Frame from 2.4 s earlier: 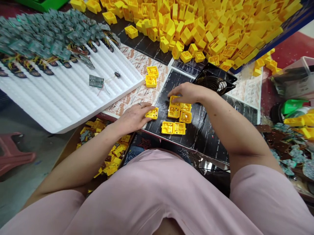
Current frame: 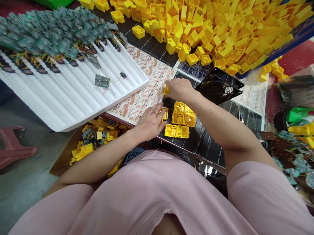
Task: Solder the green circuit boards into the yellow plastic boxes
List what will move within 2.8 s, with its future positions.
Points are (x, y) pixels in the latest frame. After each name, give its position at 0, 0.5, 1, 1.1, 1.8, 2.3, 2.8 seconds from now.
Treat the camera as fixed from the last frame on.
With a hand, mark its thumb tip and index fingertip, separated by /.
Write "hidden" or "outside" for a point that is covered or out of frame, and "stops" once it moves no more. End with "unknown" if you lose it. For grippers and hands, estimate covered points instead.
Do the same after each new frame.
yellow plastic box: (156, 124) (156, 124) (159, 127) (158, 127) (161, 130) hidden hidden
yellow plastic box: (167, 90) (166, 93) (162, 95) (162, 95) (168, 106) hidden hidden
left hand: (164, 120)/(165, 109) (162, 125)/(161, 109) (160, 132)/(160, 118) (161, 130)/(161, 115) (169, 122)/(170, 106) (176, 116)/(177, 104) (175, 117)/(176, 104)
right hand: (169, 96)/(163, 86) (165, 92)/(166, 88) (175, 92)/(165, 92) (169, 92)/(164, 88) (183, 105)/(183, 93) (174, 124)/(182, 106) (163, 128)/(176, 109)

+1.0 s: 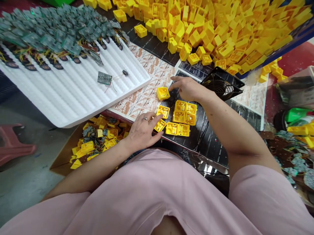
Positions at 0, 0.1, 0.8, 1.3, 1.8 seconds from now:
yellow plastic box: (163, 93) (163, 93) (169, 105) hidden hidden
left hand: (160, 130)/(161, 116) (162, 128)/(162, 113) (170, 120)/(171, 104) (176, 114)/(178, 102) (176, 116)/(177, 103)
right hand: (175, 91)/(166, 91) (170, 91)/(165, 87) (184, 103)/(183, 92) (174, 123)/(183, 104) (163, 126)/(177, 108)

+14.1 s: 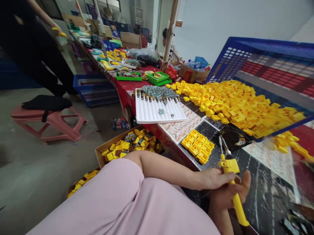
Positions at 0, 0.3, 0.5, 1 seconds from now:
yellow soldering gun: (230, 170) (244, 176) (260, 180) (311, 193)
left hand: (236, 176)/(243, 185) (230, 186)/(236, 180) (200, 167)/(205, 171) (178, 128)/(180, 129)
right hand: (235, 186)/(242, 171) (257, 198)/(257, 182) unknown

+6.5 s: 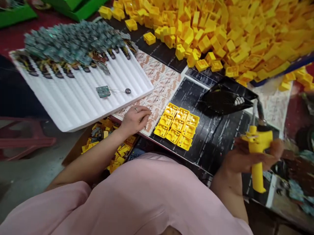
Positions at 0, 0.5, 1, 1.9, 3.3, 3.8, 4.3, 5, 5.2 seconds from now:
yellow soldering gun: (258, 142) (220, 142) (204, 136) (215, 121) (220, 134) (220, 135) stops
yellow plastic box: (161, 131) (161, 131) (161, 131) (161, 131) (161, 131) (161, 131) (161, 131) (152, 107) (151, 107)
yellow plastic box: (166, 120) hidden hidden hidden (169, 116) (161, 103) (167, 103) (168, 105) (168, 105)
yellow plastic box: (171, 110) (171, 110) (172, 111) (173, 113) (178, 107) (173, 103) (174, 98) stops
left hand: (147, 114)/(150, 114) (181, 123)/(185, 106) (180, 118)/(185, 110) (189, 146)/(189, 125) (168, 108)/(168, 107) (172, 98)/(174, 90) (169, 107)/(176, 95) (151, 114)/(149, 98) (161, 110)/(162, 105)
right hand: (264, 158)/(275, 134) (193, 153)/(201, 145) (182, 153)/(189, 139) (202, 133)/(198, 125) (201, 140)/(203, 136) (202, 140)/(204, 138) (203, 138)/(204, 136) stops

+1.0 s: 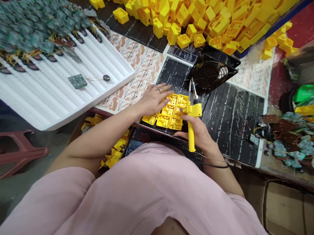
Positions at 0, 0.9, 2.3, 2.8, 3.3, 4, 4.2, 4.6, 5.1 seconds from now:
yellow soldering gun: (193, 113) (201, 96) (207, 106) (207, 108) stops
yellow plastic box: (150, 118) (150, 118) (150, 118) (150, 118) (150, 118) (135, 91) (135, 91) (133, 92) (137, 89)
yellow plastic box: hidden hidden (156, 100) (145, 87) (150, 84) stops
yellow plastic box: (159, 94) (159, 95) (163, 89) (158, 85) (158, 80) stops
yellow plastic box: (176, 123) (176, 123) (170, 120) stops
left hand: (168, 100)/(173, 92) (180, 126)/(178, 106) (154, 92)/(154, 91) (156, 80)/(158, 72) (155, 90)/(160, 77) (137, 100)/(133, 84) (146, 93)/(147, 90) (131, 97)/(129, 87) (160, 110)/(159, 110)
right hand: (175, 134)/(179, 118) (190, 110)/(185, 103) (190, 118)/(191, 112) (191, 117)/(192, 114) (192, 116)/(192, 113) stops

